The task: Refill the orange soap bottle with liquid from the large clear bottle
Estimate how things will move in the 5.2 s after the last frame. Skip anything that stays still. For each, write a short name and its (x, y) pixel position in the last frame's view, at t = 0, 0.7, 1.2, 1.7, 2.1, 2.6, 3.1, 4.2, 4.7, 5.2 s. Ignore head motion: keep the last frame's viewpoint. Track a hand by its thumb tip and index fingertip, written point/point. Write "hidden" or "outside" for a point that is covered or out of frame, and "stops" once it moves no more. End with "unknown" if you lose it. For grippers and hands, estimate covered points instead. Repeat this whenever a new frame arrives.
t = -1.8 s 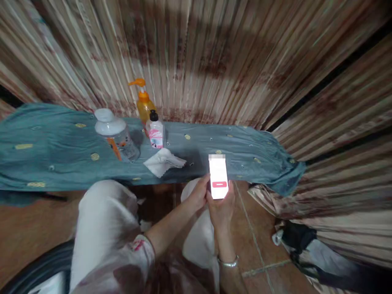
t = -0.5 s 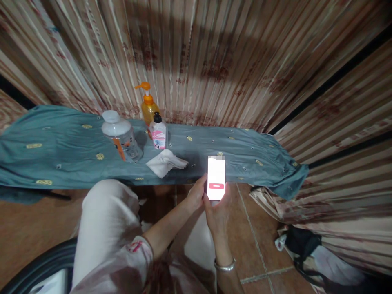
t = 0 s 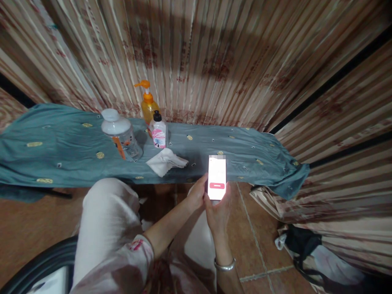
smartphone: (217, 177) (218, 178) (222, 179) (241, 176) (268, 160) (271, 158) (271, 160) (266, 160) stops
left hand: (211, 172)/(218, 174) (212, 173)/(220, 174) (216, 175)/(222, 176) (225, 177)/(225, 176) (190, 183)/(192, 181) (162, 189)/(163, 188) (161, 177)/(162, 170) (159, 170)/(164, 169) (159, 154)/(158, 145) (163, 158)/(163, 150)
right hand: (206, 193)/(228, 182) (207, 193)/(230, 183) (212, 192)/(236, 184) (235, 185)/(251, 182) (267, 165)/(272, 165) (264, 162)/(282, 163) (257, 153)/(272, 153) (175, 154)/(178, 149) (172, 157)/(175, 151) (176, 155)/(175, 152)

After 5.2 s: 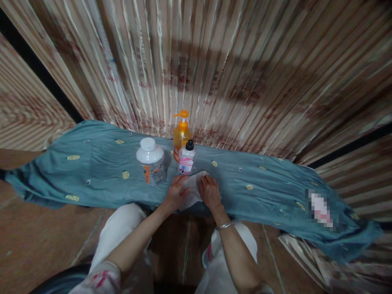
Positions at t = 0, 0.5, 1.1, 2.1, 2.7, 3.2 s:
left hand: (189, 187)/(190, 177) (191, 172)/(179, 154) (191, 168)/(182, 153) (189, 168)/(184, 157) stops
right hand: (203, 183)/(200, 179) (192, 153)/(196, 144) (186, 149)/(190, 146) (186, 150)/(192, 151) (187, 155)/(191, 145) (187, 154)/(191, 146)

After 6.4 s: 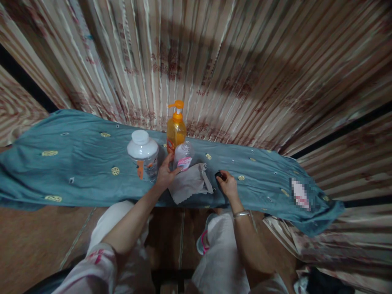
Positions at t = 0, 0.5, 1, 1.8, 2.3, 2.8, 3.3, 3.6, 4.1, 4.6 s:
left hand: (181, 168)/(173, 153) (179, 178)/(165, 162) (171, 196)/(159, 177) (159, 161)/(116, 138) (157, 157)/(132, 140) stops

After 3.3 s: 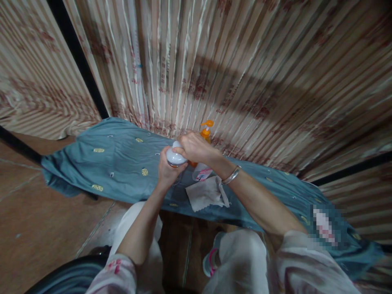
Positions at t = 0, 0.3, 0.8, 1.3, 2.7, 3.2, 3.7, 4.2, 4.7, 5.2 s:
large clear bottle with orange label: (176, 161) (176, 161) (176, 161) (176, 161) (174, 160) (174, 160) (174, 161) (171, 161) (198, 190) (229, 203)
white bottle cap: (177, 145) (176, 146) (176, 145) (176, 145) hidden (243, 189) (246, 192) stops
left hand: (187, 164)/(170, 148) (187, 164)/(170, 148) (186, 164)/(169, 148) (186, 164)/(170, 147) (185, 163)/(169, 146) (186, 164)/(169, 145) (185, 166)/(165, 147) (183, 167)/(164, 149) (215, 204)/(196, 172) (247, 226)/(227, 179)

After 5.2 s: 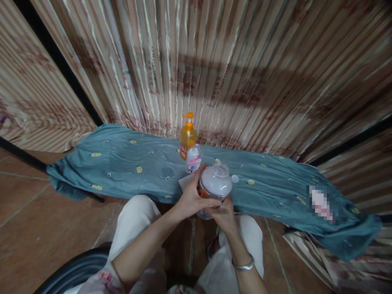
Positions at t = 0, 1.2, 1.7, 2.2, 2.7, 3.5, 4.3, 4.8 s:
small clear bottle with pink label: (194, 159) (192, 166) (189, 167) (192, 167) (196, 168) stops
large clear bottle with orange label: (214, 188) (222, 172) (216, 167) (216, 169) (222, 170) (224, 170) (226, 170) (227, 170)
left hand: (220, 202)/(206, 165) (196, 170)/(189, 159) (193, 174)/(187, 160) (194, 174)/(189, 159) (196, 175)/(193, 160) (197, 176)/(194, 161) stops
right hand: (202, 204)/(210, 187) (211, 181)/(221, 174) (210, 181)/(222, 165) (215, 181)/(225, 165) (220, 181)/(230, 166) (224, 183)/(232, 166) (227, 183)/(235, 166) (227, 182)/(236, 165)

